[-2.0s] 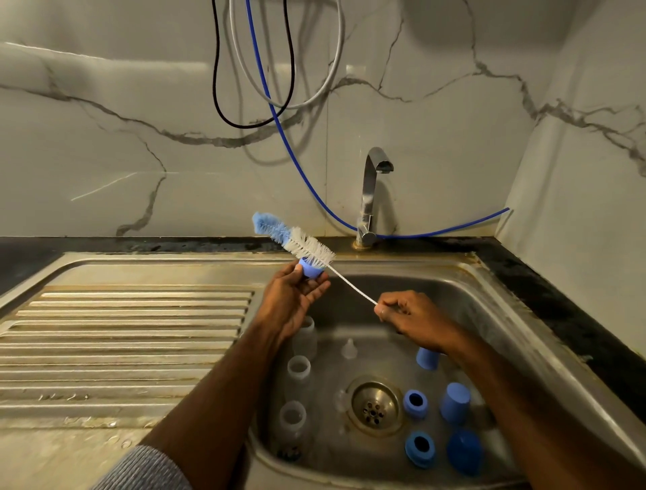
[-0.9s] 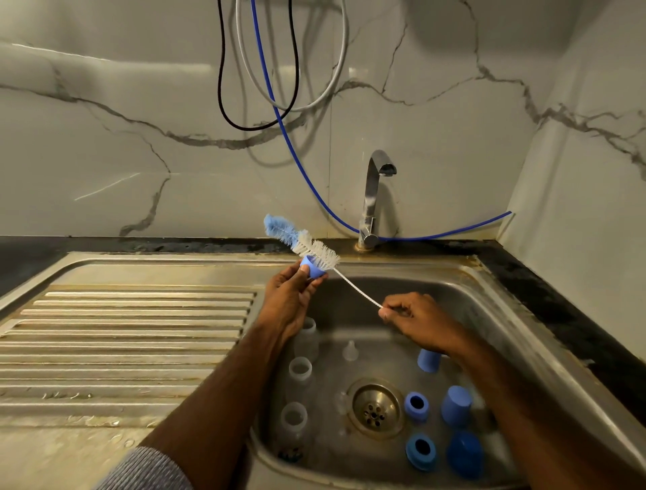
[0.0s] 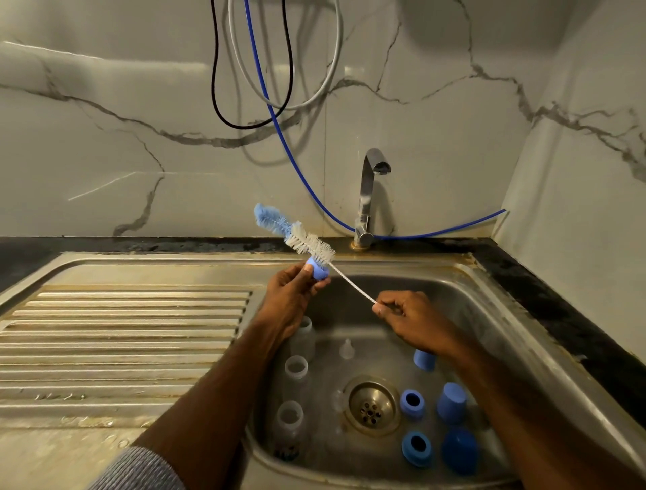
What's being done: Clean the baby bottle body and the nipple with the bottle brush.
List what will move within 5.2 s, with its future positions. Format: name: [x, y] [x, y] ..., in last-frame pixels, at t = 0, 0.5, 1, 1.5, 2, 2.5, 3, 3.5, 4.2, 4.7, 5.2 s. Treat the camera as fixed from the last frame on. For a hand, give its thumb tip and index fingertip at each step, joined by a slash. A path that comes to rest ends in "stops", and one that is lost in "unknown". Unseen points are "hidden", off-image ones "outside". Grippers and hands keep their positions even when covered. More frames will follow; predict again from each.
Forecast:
small blue bottle collar ring: [318, 269] [314, 264] [308, 260] [320, 265] [296, 253] [296, 255] [315, 268] [315, 263] [315, 261] [308, 261] [316, 261]
left hand: [309, 268]/[319, 265] [305, 264]/[313, 261] [300, 261]/[310, 257] [311, 268]/[314, 259] [287, 250]/[294, 249] [292, 253]/[299, 252] [312, 268]/[316, 255] [313, 263]/[316, 256] [309, 259]/[318, 255] [303, 256]/[311, 252] [318, 265]/[321, 257]
right hand: [375, 304]/[379, 319] [380, 299]/[385, 314] [377, 304]/[384, 319] [370, 300]/[374, 315] [381, 300]/[388, 315] [385, 295]/[390, 309] [375, 298]/[380, 312] [371, 299]/[375, 315] [374, 300]/[382, 318] [380, 303]/[391, 320] [385, 300]/[393, 318]

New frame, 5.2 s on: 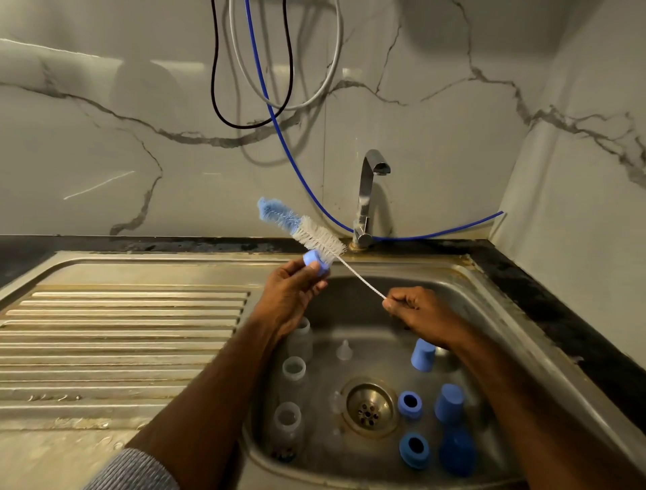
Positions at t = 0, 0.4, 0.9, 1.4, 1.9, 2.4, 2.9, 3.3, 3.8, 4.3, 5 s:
blue and white bottle brush: [329, 247] [322, 254] [359, 241] [368, 249] [371, 255] [381, 262] [373, 255] [341, 276] [339, 300] [328, 279] [312, 285]
small blue bottle collar ring: [315, 262] [315, 272] [342, 298] [390, 332] [383, 351] stops
light blue bottle cap: [423, 355] [423, 355] [423, 355] [423, 355] [423, 355] [426, 352] [381, 307] [264, 276] [265, 274] [259, 264] [241, 259]
left hand: [317, 266]/[320, 258] [325, 283]/[314, 261] [352, 312]/[346, 290] [391, 349]/[392, 323] [382, 357]/[388, 335] [429, 361]/[429, 331] [380, 304]/[375, 297] [256, 279]/[259, 276] [254, 271]/[260, 265] [246, 265]/[250, 252] [238, 259]/[241, 252]
right hand: [383, 301]/[392, 319] [379, 304]/[386, 320] [410, 295]/[416, 310] [413, 299]/[422, 313] [414, 303]/[423, 317] [433, 304]/[438, 316] [424, 300]/[424, 314] [408, 317]/[405, 324] [408, 331]/[407, 342] [405, 300]/[407, 310] [385, 316]/[397, 331]

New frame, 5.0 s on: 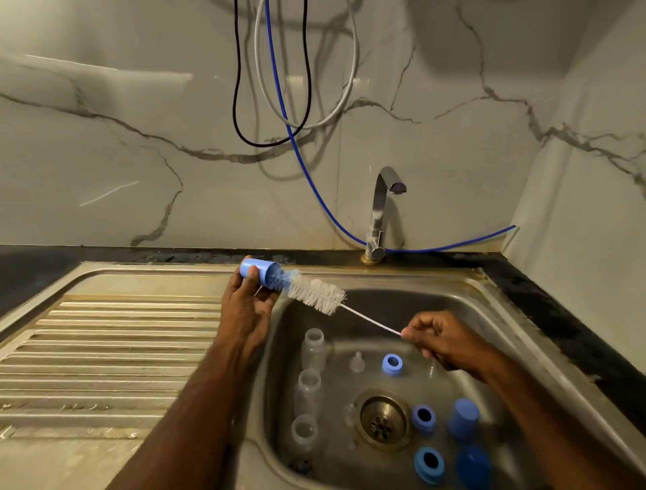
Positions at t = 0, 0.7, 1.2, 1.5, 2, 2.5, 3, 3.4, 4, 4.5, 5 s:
blue and white bottle brush: [328, 299] [334, 294] [318, 292] [323, 303] [322, 295] [319, 294] [335, 282] [342, 284] [333, 271] [346, 277] [342, 272]
light blue bottle cap: [259, 273] [268, 275] [249, 270] [261, 270] [251, 270] [253, 265] [290, 280] [295, 280] [312, 284] [312, 289] [324, 287]
left hand: [257, 273]/[259, 266] [267, 277]/[259, 256] [245, 270]/[242, 257] [261, 270]/[253, 250] [241, 269]/[250, 257] [257, 270]/[241, 245] [291, 281]/[284, 273] [297, 279]/[291, 270] [313, 283]/[313, 277] [325, 298]/[313, 271] [337, 297]/[322, 273]
right hand: [400, 331]/[412, 345] [415, 302]/[415, 305] [391, 335]/[403, 333] [399, 318]/[412, 340] [395, 325]/[401, 348] [390, 332]/[388, 337] [400, 312]/[407, 336] [405, 313]/[416, 337] [392, 308]/[402, 332] [406, 309]/[419, 334] [402, 308]/[408, 330]

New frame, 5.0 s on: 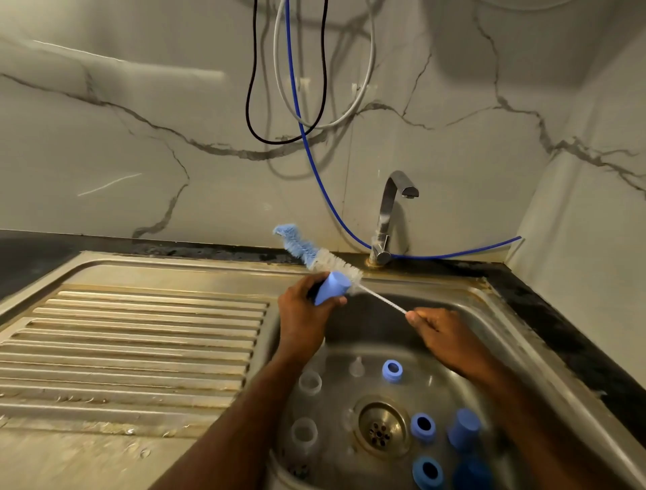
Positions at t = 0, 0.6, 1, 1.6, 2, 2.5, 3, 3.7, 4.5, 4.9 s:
blue and white bottle brush: [348, 274] [343, 269] [333, 280] [334, 275] [333, 273] [334, 276] [343, 282] [345, 274] [343, 269] [345, 265]
light blue bottle cap: [332, 288] [334, 296] [329, 301] [331, 299] [325, 294] [326, 290] [319, 294] [324, 294] [335, 295] [344, 293]
left hand: [343, 299]/[328, 274] [345, 306]/[331, 278] [343, 297]/[333, 290] [326, 297]/[332, 290] [322, 276]/[330, 287] [323, 287]/[331, 287] [331, 305]/[321, 279] [334, 307]/[324, 277] [339, 307]/[331, 278] [350, 306]/[341, 286]
right hand: [407, 313]/[413, 336] [400, 313]/[410, 338] [394, 317]/[405, 343] [392, 318]/[405, 343] [390, 318]/[400, 343] [394, 316]/[405, 342] [406, 312]/[413, 337] [403, 313]/[414, 337] [400, 312]/[408, 337] [397, 311]/[406, 336]

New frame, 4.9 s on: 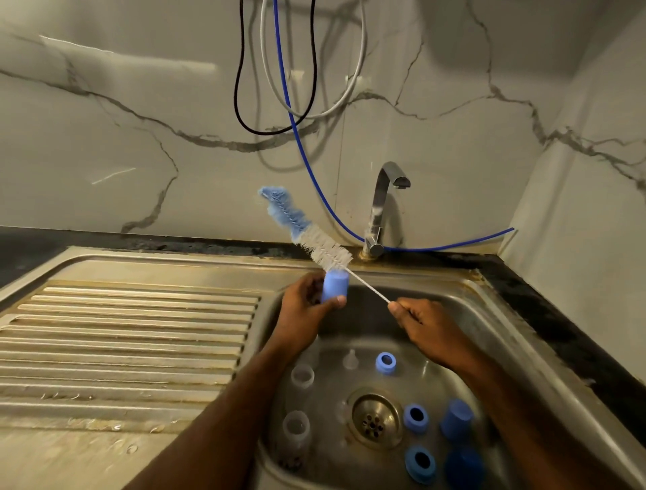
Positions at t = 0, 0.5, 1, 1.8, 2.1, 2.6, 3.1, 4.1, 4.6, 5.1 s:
blue and white bottle brush: [336, 258] [347, 251] [396, 284] [403, 291] [403, 292] [397, 299] [374, 304] [373, 288] [373, 288] [363, 312]
light blue bottle cap: [335, 286] [325, 270] [374, 318] [436, 360] stops
clear baby bottle body: [302, 386] [302, 386] [302, 386] [302, 386] [302, 386] [302, 386] [302, 386] [336, 331] [288, 275] [295, 297]
left hand: [342, 299]/[332, 279] [315, 275]/[336, 270] [378, 339]/[368, 315] [436, 370]/[427, 344] [430, 368]/[422, 339] [399, 392]/[398, 371] [303, 378]/[314, 344] [330, 336]/[322, 316] [289, 285]/[277, 256] [312, 309]/[305, 281]
right hand: [389, 303]/[398, 328] [397, 302]/[406, 327] [473, 329]/[471, 339] [466, 327]/[469, 328] [465, 329]/[468, 331] [458, 334]/[465, 336] [446, 339]/[450, 341] [443, 331]/[445, 335] [444, 330]/[446, 333] [439, 340]/[440, 343]

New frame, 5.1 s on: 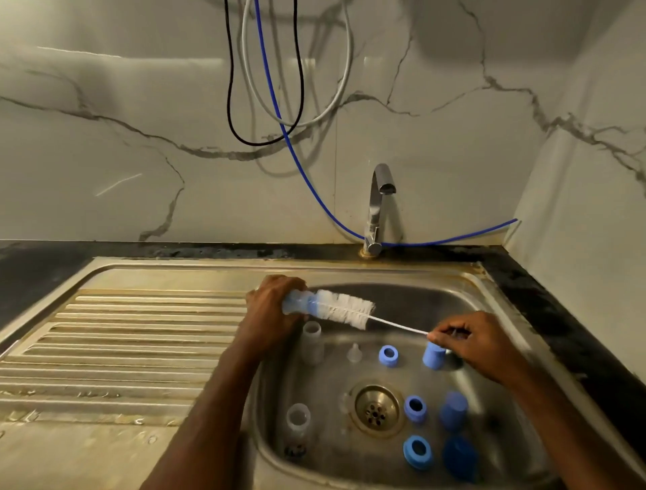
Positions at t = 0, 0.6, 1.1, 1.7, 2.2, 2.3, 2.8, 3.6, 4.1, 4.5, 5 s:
blue and white bottle brush: [358, 312] [365, 298] [359, 294] [355, 300] [356, 312] [349, 317] [336, 321] [357, 288] [328, 297] [342, 293] [341, 296]
clear baby bottle body: [293, 301] [270, 284] [273, 284] [288, 284] [283, 306] [280, 304] [268, 311] [281, 286] [265, 295] [258, 296] [265, 298]
left hand: [310, 310]/[303, 284] [259, 272]/[264, 270] [261, 273]/[263, 267] [275, 283]/[272, 261] [265, 276]/[277, 306] [265, 276]/[278, 287] [251, 273]/[265, 282] [254, 274]/[264, 266] [242, 276]/[257, 275] [230, 275]/[248, 275] [237, 274]/[256, 278]
right hand: [431, 338]/[431, 341] [440, 331]/[436, 332] [431, 329]/[428, 331] [424, 335]/[427, 345] [425, 335]/[424, 331] [421, 336]/[418, 332] [414, 335]/[408, 336] [434, 302]/[437, 307] [401, 300]/[402, 300] [415, 294]/[415, 296] [414, 297]/[413, 296]

